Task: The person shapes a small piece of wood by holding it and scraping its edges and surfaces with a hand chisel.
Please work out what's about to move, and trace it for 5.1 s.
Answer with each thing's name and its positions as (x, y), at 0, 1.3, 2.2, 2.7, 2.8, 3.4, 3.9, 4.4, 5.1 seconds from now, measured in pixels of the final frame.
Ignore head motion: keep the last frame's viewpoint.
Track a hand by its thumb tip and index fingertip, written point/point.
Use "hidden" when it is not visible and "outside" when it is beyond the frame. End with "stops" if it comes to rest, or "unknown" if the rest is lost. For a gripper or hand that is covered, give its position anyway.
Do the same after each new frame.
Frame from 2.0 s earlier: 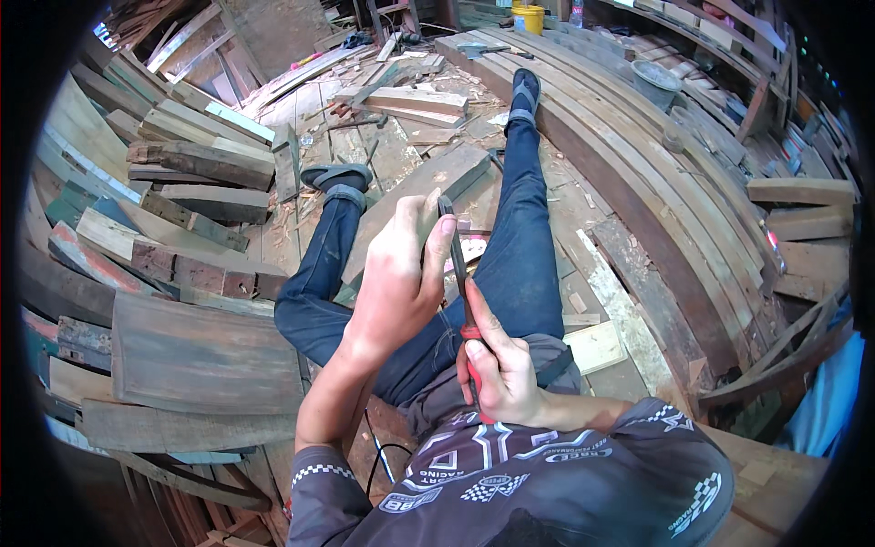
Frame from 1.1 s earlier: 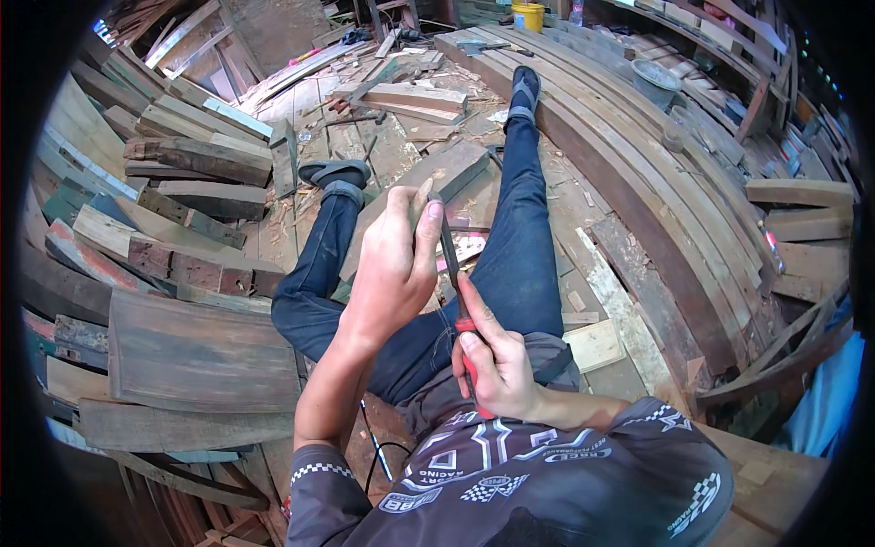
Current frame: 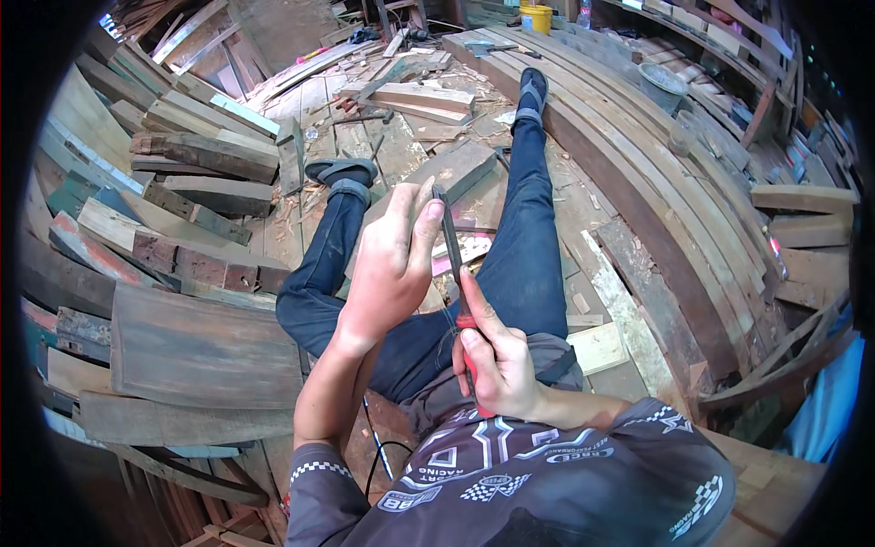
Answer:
red-handled chisel: hidden (466, 291) (460, 298) (460, 300) (459, 301) (455, 302) stops
thin pointed wooden stick: (421, 204) (424, 211) (414, 212) (413, 216) (412, 216) (404, 221) (408, 221) (412, 214) (404, 209)
left hand: (434, 205)/(432, 200) (441, 212)/(427, 206) (437, 215)/(423, 199) (436, 215)/(424, 209) (433, 215)/(424, 208) (431, 218)/(424, 207) (434, 216)/(425, 205) (438, 222)/(427, 206) (433, 214)/(413, 194)

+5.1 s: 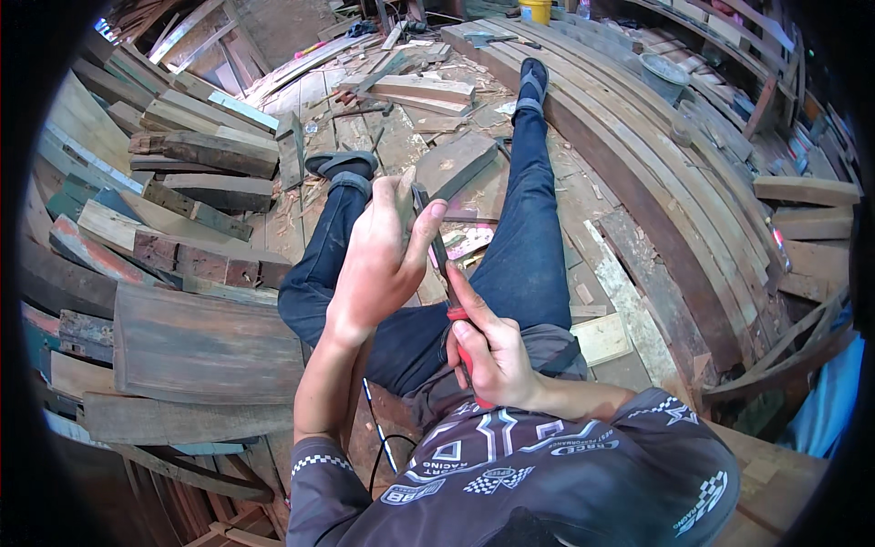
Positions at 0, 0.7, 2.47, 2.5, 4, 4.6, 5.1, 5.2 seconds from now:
red-handled chisel: (451, 293) (460, 281) (554, 249) (561, 255) (543, 256) (560, 287) (575, 296) (570, 295)
thin pointed wooden stick: (405, 200) (419, 201) (397, 210) (399, 211) (422, 212) stops
left hand: (434, 205)/(414, 184) (449, 211)/(424, 192) (421, 207)/(400, 196) (422, 207)/(402, 197) (451, 219)/(426, 199) (457, 222)/(431, 207) stops
right hand: (459, 326)/(451, 266) (464, 314)/(460, 254) (567, 264)/(553, 249) (570, 267)/(558, 254) (553, 266)/(548, 258) (577, 298)/(569, 287) (593, 308)/(576, 293) (587, 305)/(571, 290)

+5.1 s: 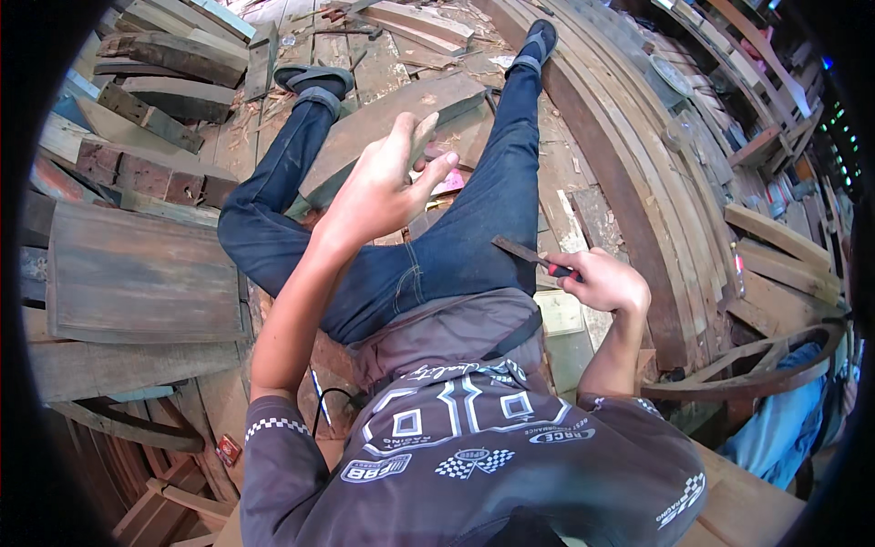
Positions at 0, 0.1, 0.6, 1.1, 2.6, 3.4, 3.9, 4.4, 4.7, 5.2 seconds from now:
red-handled chisel: (548, 265) (544, 263) (518, 239) (509, 252) (483, 245) (530, 251) (518, 249) (507, 233) (485, 238) (475, 243)
right hand: (565, 281)/(549, 262) (560, 277)/(544, 258) (533, 258)/(519, 236) (525, 269)/(516, 254) (496, 257)/(491, 249) (535, 262)/(531, 251) (528, 261)/(521, 248) (516, 245)/(512, 237) (496, 247)/(491, 237) (486, 252)/(486, 245)

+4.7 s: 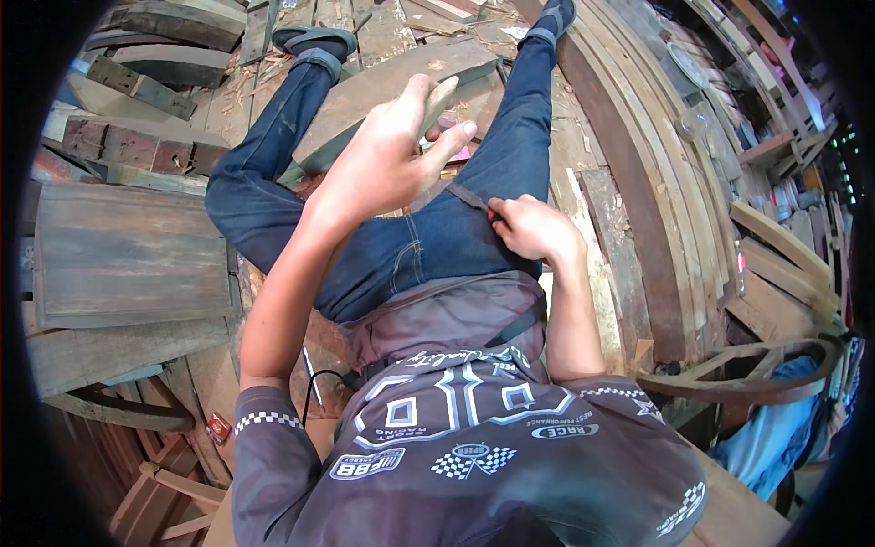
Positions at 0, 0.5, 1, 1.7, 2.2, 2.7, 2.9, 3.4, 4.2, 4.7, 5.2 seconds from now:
red-handled chisel: (492, 213) (481, 218) (525, 223) (496, 232) (497, 238) (508, 238) (486, 231) (559, 202) (573, 222) (562, 212) (596, 219)
thin pointed wooden stick: (436, 104) (443, 107) (451, 117) (384, 177) (377, 206) (369, 216) (370, 214) stops
left hand: (472, 130)/(444, 101) (480, 130)/(441, 103) (473, 128)/(448, 116) (404, 192)/(387, 166) (391, 171)/(404, 205) (372, 200)/(387, 225) (370, 202)/(385, 219) (369, 204)/(384, 214) (365, 205)/(381, 208) (368, 203)/(385, 217) (370, 204)/(385, 215)
right hand: (503, 224)/(498, 213) (493, 229)/(493, 221) (535, 240)/(529, 221) (517, 251)/(510, 236) (509, 253)/(504, 240) (519, 254)/(513, 239) (499, 248)/(495, 236) (560, 224)/(561, 208) (576, 231)/(567, 211) (569, 215)/(564, 225) (595, 205)/(584, 222)

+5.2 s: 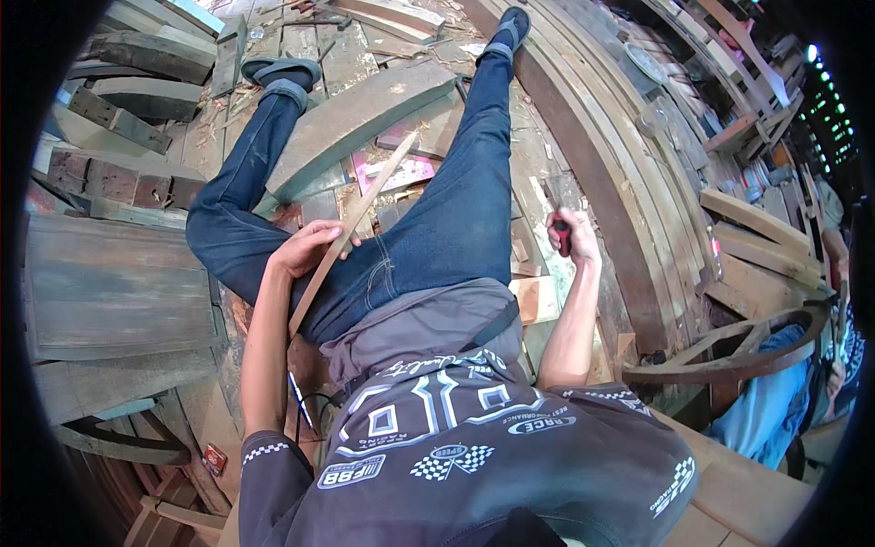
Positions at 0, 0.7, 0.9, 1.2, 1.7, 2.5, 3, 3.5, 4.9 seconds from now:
red-handled chisel: (559, 223) (561, 251) (535, 242) (529, 241) (531, 237) (530, 236) (542, 233) (535, 230) (547, 225)
right hand: (556, 210)/(548, 228) (554, 244)/(548, 249) (540, 248)/(539, 251) (537, 250)/(538, 251) (545, 243)/(540, 245) (533, 246)/(530, 244) (533, 245)/(531, 245) (540, 242)/(543, 245) (536, 223)/(531, 229)

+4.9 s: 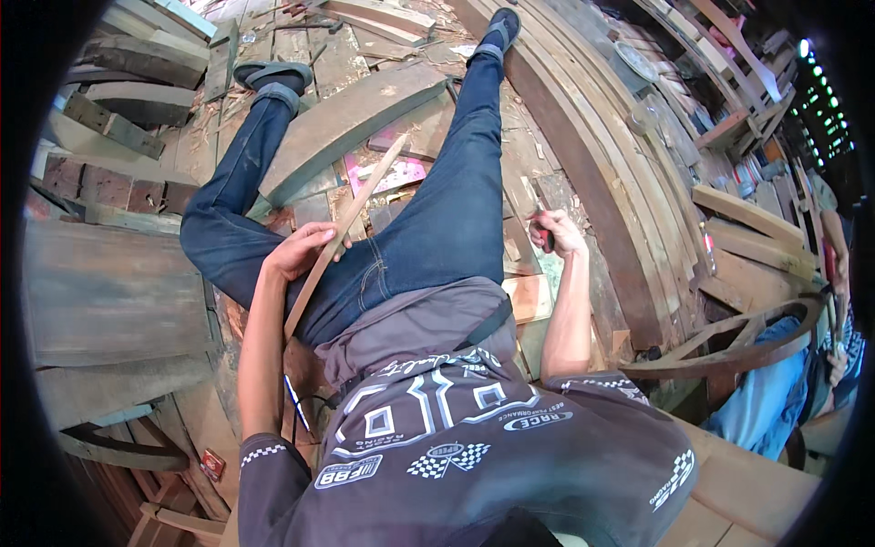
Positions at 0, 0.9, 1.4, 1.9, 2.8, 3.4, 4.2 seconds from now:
right hand: (530, 221)/(526, 227) (542, 206)/(537, 218) (543, 204)/(532, 209) (536, 203)/(529, 211) (546, 206)/(531, 215) (546, 196)/(534, 213) (542, 197)/(532, 217)

